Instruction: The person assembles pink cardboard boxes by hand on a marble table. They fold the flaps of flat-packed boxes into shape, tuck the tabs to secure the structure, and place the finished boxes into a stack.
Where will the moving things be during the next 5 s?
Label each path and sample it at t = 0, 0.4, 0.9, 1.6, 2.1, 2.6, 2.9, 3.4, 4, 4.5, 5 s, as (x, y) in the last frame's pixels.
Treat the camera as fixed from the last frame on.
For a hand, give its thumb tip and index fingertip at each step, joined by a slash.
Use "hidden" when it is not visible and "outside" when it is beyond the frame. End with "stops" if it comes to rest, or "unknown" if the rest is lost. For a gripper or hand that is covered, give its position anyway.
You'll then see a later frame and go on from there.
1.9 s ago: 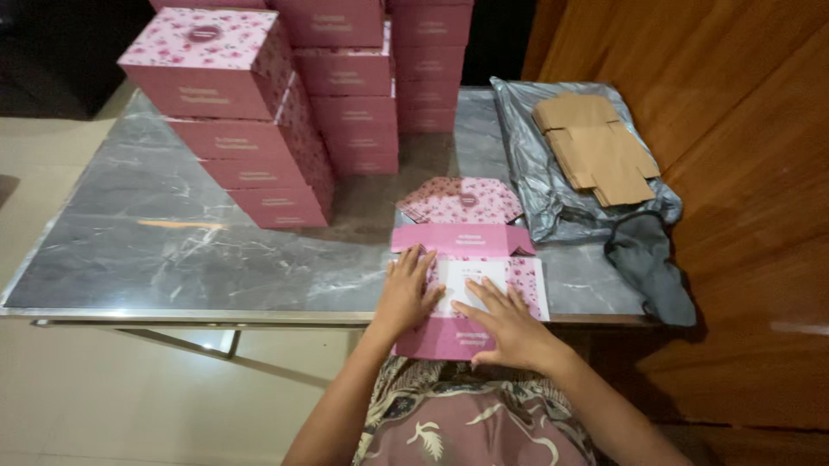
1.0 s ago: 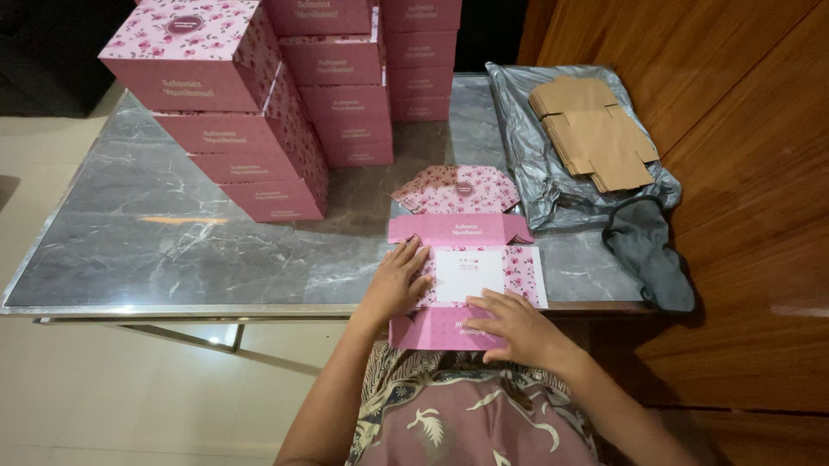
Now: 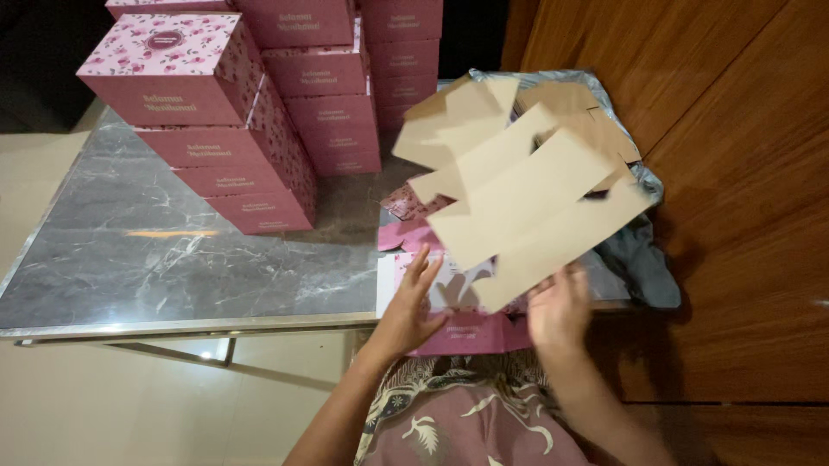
pink floral cardboard box: (516, 194) (466, 230) (450, 236) (449, 234) (449, 229) (450, 273) (446, 262) (441, 260) (443, 260) (443, 258) (455, 232)
left hand: (453, 317)/(444, 255) (445, 318)/(455, 301) (404, 278)/(404, 278) (410, 278)/(400, 266) (409, 287)/(406, 281) (393, 314)/(393, 303) (359, 264)/(339, 234) (429, 285)/(433, 258) (448, 311)/(430, 262) (406, 286)/(362, 246) (387, 269)/(381, 268)
right hand: (559, 263)/(559, 261) (505, 309)/(506, 297) (482, 313)/(472, 304) (451, 326)/(458, 276) (514, 295)/(548, 240) (528, 311)/(525, 305) (510, 277)/(509, 268) (490, 269)/(502, 234) (468, 318)/(464, 282) (504, 276)/(529, 239) (570, 243)/(549, 222)

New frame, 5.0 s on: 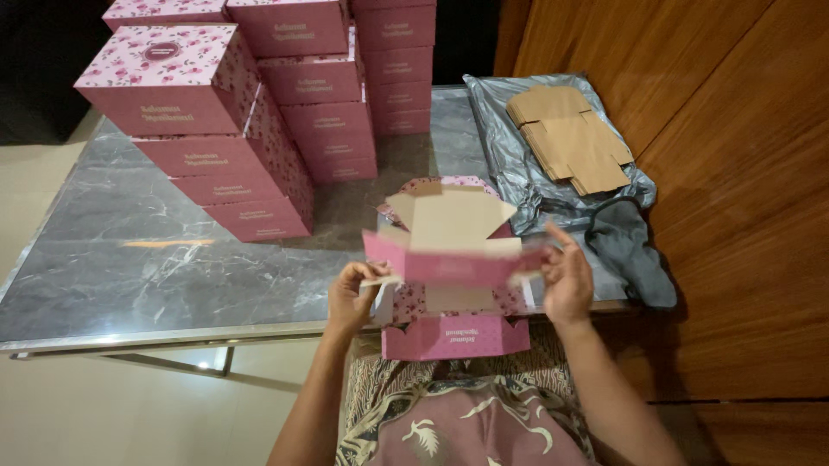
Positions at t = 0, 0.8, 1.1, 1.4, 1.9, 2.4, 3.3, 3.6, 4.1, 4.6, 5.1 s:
pink floral cardboard box: (449, 239) (459, 278) (457, 302) (454, 310) (451, 307) (451, 294) (437, 268) (435, 270) (452, 265) (437, 261) (437, 257)
left hand: (383, 278)/(377, 278) (399, 318)/(405, 307) (401, 316)/(405, 306) (396, 315)/(398, 309) (396, 329)/(399, 316) (394, 332)/(391, 320) (355, 295)/(350, 270) (382, 319)/(331, 274) (406, 305)/(354, 255) (416, 294)/(366, 251) (406, 305)/(372, 274)
right hand: (563, 249)/(542, 228) (487, 207)/(483, 189) (477, 274)/(461, 259) (457, 320)/(439, 286) (470, 240)/(451, 225) (456, 210)/(442, 196) (547, 278)/(544, 256) (538, 296)/(557, 267) (554, 288)/(546, 271) (481, 319)/(498, 265) (496, 309)/(521, 270)

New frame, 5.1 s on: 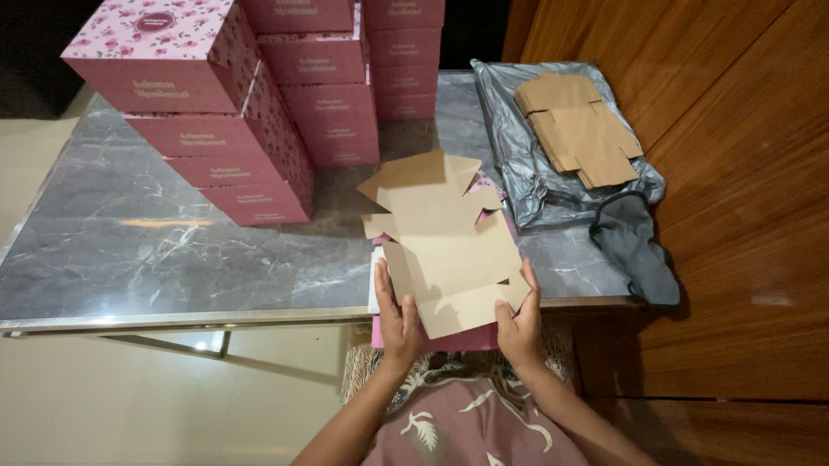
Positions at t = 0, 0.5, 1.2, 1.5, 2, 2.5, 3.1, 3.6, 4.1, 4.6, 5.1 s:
pink floral cardboard box: (443, 246) (446, 244) (441, 232) (443, 229) (441, 227) (440, 226) (437, 235) (435, 236) (432, 237) (420, 251) (419, 243)
left hand: (409, 294)/(376, 262) (402, 301)/(393, 251) (433, 253)/(421, 254) (438, 244)/(424, 252) (445, 246)/(434, 250) (448, 251)/(436, 254) (437, 268)/(434, 274) (434, 269)/(442, 281) (451, 253)/(443, 261) (431, 229)/(442, 249) (443, 234)/(455, 257)
right hand: (501, 301)/(528, 262) (462, 339)/(465, 308) (484, 310)/(487, 304) (508, 288)/(507, 289) (492, 280)/(500, 277) (484, 280)/(489, 276) (513, 262)/(529, 237) (517, 233)/(543, 199) (521, 245)/(511, 230) (513, 274)/(495, 267) (483, 280)/(475, 270)

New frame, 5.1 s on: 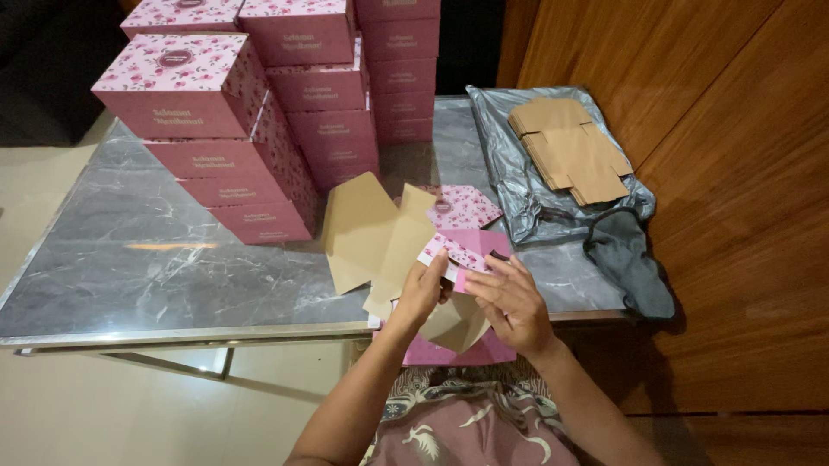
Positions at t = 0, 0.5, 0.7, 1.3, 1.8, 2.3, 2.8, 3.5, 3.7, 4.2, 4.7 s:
pink floral cardboard box: (417, 260) (420, 251) (421, 248) (446, 213) (471, 243) (469, 241) (457, 229) (480, 227) (493, 242) (473, 251) (462, 230)
left hand: (440, 252)/(453, 274) (446, 244)/(456, 268) (444, 241)/(446, 277) (467, 258)/(465, 255) (455, 270)/(454, 273) (463, 270)/(452, 260) (454, 277)/(462, 262) (446, 268)/(451, 246) (413, 236)/(447, 228) (419, 236)/(443, 230) (426, 242)/(445, 242)
right hand: (479, 296)/(470, 285) (472, 298)/(462, 279) (475, 300)/(463, 278) (500, 282)/(506, 250) (516, 247)/(521, 227) (495, 254)/(511, 248) (486, 268)/(494, 255) (471, 286)/(474, 274) (467, 287)/(474, 267) (469, 289)/(476, 255) (499, 284)/(508, 239)

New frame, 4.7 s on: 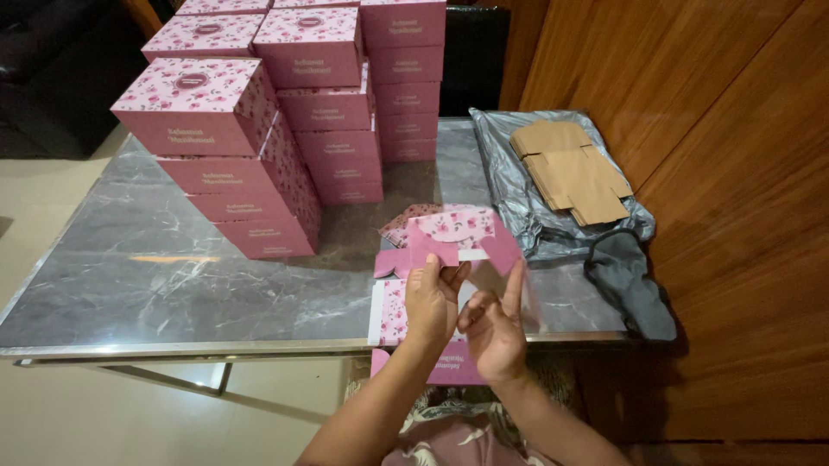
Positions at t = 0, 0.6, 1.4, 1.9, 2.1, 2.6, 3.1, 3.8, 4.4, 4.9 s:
pink floral cardboard box: (464, 246) (450, 239) (461, 251) (446, 278) (443, 279) (439, 269) (442, 276) (441, 276) (442, 288) (427, 288)
left hand: (428, 256)/(447, 257) (433, 267)/(443, 258) (474, 306)/(476, 289) (413, 320)/(379, 250) (414, 305)/(387, 247) (404, 272)/(385, 251) (403, 275)/(405, 264) (403, 273)/(401, 275) (406, 292)/(403, 279) (399, 313)/(379, 266)
right hand: (500, 299)/(509, 255) (485, 269)/(488, 264) (470, 263)/(469, 248) (500, 315)/(482, 296) (485, 311)/(483, 308) (496, 277)/(500, 251) (473, 285)/(488, 247) (469, 285)/(491, 254) (472, 298)/(484, 271) (460, 334)/(479, 307)

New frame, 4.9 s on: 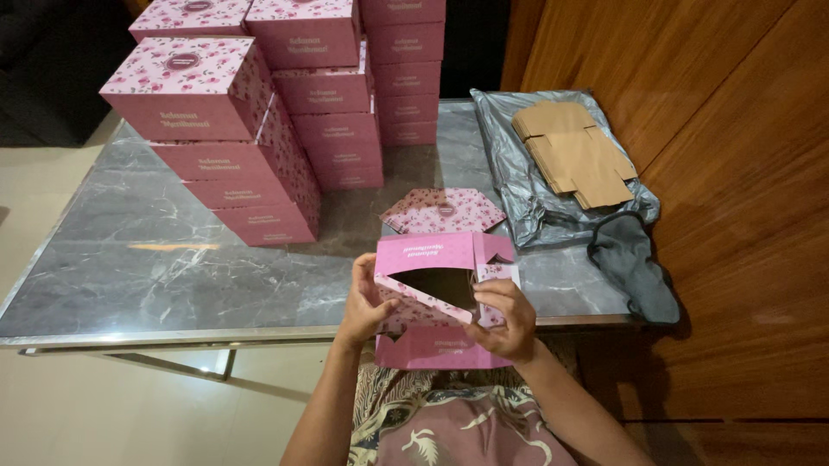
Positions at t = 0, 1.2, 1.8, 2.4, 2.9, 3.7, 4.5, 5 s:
pink floral cardboard box: (427, 276) (437, 258) (442, 263) (399, 228) (350, 211) (342, 203) stops
left hand: (400, 301)/(379, 254) (408, 270)/(394, 227) (410, 265)/(400, 232) (351, 247)/(331, 220) (356, 247)/(319, 226) (371, 249)/(344, 218) (418, 294)/(402, 266) (411, 289)/(407, 269)
right hand: (462, 322)/(480, 294) (473, 277)/(477, 253) (472, 280)/(476, 250) (432, 236)/(441, 209) (384, 200)/(391, 199) (381, 235)/(384, 218) (477, 378)/(451, 320) (492, 376)/(465, 331)

